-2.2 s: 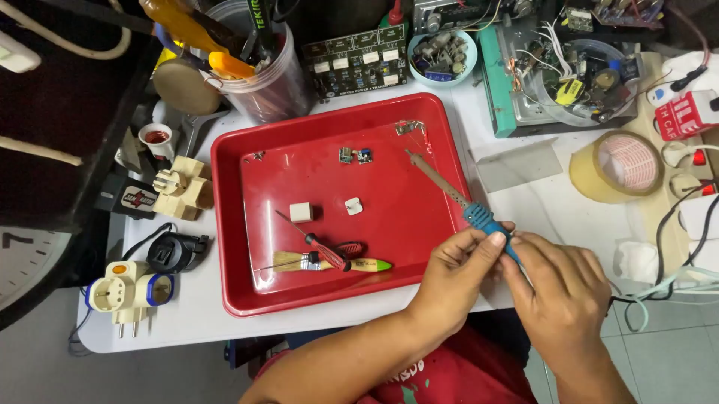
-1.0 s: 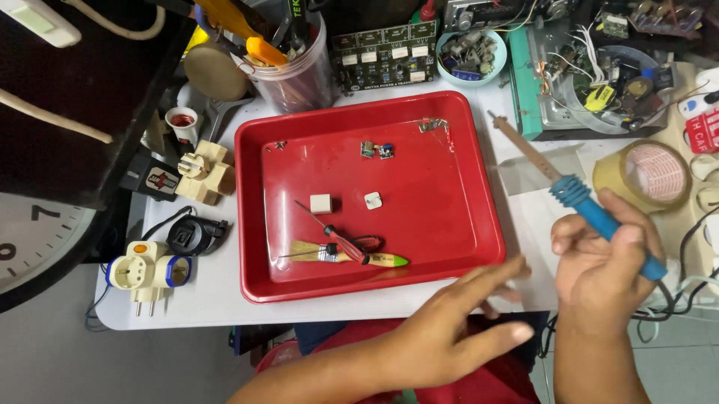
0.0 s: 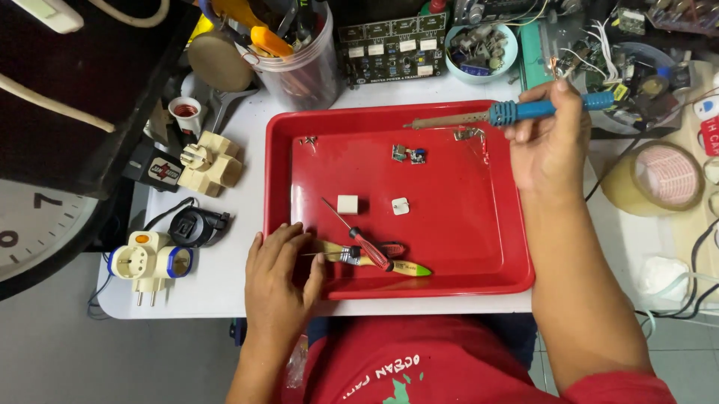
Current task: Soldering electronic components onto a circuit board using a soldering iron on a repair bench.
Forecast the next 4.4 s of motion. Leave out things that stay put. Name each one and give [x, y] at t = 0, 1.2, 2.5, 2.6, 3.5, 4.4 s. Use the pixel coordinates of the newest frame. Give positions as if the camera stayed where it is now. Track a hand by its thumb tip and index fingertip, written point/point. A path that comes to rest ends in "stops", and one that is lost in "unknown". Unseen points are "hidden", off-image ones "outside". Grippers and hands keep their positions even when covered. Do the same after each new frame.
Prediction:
blue-handled soldering iron: [504, 113] [497, 119] [512, 91] [515, 92] [488, 100] [492, 109]
thin solder wire: hidden hidden [346, 122] [347, 123] [361, 130] [363, 127]
left hand: [318, 257]/[310, 237] [214, 47]/[212, 57] [312, 131]/[315, 140] [317, 130]/[323, 139] [344, 139]/[340, 146] [346, 133]/[344, 140]
right hand: [558, 83]/[527, 102] [542, 91]/[518, 105] [562, 83]/[533, 81] [562, 86]/[536, 83] [528, 76]/[512, 90] [531, 79]/[514, 95]

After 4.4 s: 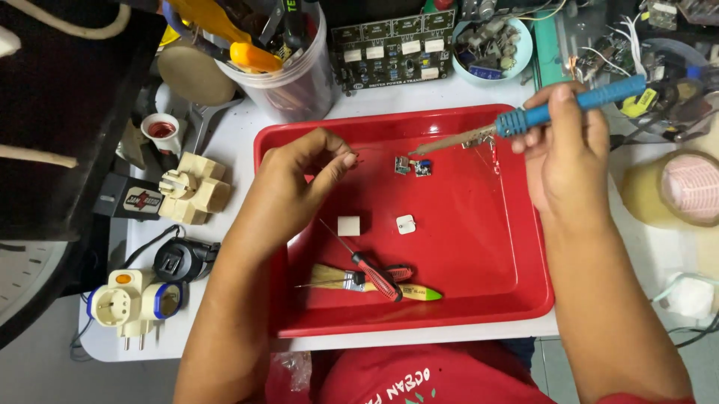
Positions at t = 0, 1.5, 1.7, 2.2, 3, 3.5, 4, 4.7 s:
blue-handled soldering iron: [512, 123] [486, 153] [480, 159] [478, 161] [473, 164] [478, 165] [484, 166] [476, 166]
thin solder wire: [368, 151] [369, 162] [369, 163] [368, 165] [366, 165] [366, 166] [365, 165] [370, 168]
left hand: [350, 159]/[348, 167] [348, 168]/[348, 175] [350, 170]/[349, 176] [350, 172]/[349, 177] [348, 171]/[347, 176] [348, 171]/[348, 178] [346, 170]/[347, 175] [354, 175]/[351, 183]
right hand: [559, 90]/[538, 107] [517, 127]/[504, 140] [511, 139]/[500, 146] [505, 144]/[495, 150] [498, 149]/[489, 150] [507, 146]/[496, 153] [514, 144]/[505, 152] [503, 151]/[494, 154]

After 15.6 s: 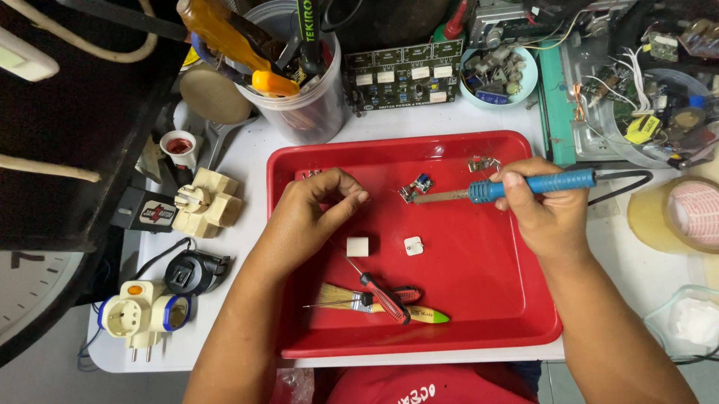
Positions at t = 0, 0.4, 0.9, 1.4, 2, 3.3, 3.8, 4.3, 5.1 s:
thin solder wire: [376, 190] [377, 189] [378, 191] [378, 191] [377, 191] [385, 204] stops
left hand: [361, 198]/[361, 199] [361, 194]/[359, 203] [363, 197]/[359, 205] [364, 197]/[359, 206] [363, 196]/[361, 203] [379, 214]/[376, 217] stops

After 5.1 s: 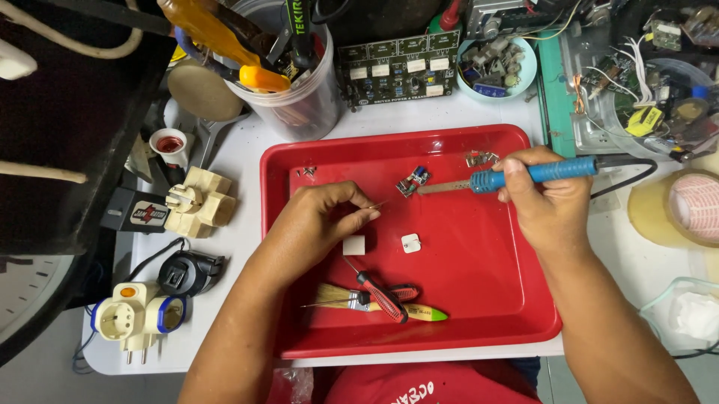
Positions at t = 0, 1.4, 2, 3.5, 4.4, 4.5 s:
blue-handled soldering iron: [484, 181] [494, 174] [499, 174] [475, 181] stops
thin solder wire: [381, 204] [374, 174] [376, 202] stops
left hand: [376, 214]/[375, 217] [363, 189]/[359, 193] [370, 212]/[368, 215] stops
right hand: [509, 162]/[498, 169] [527, 156]/[514, 162] [532, 153]/[517, 162] [496, 168]/[490, 169] stops

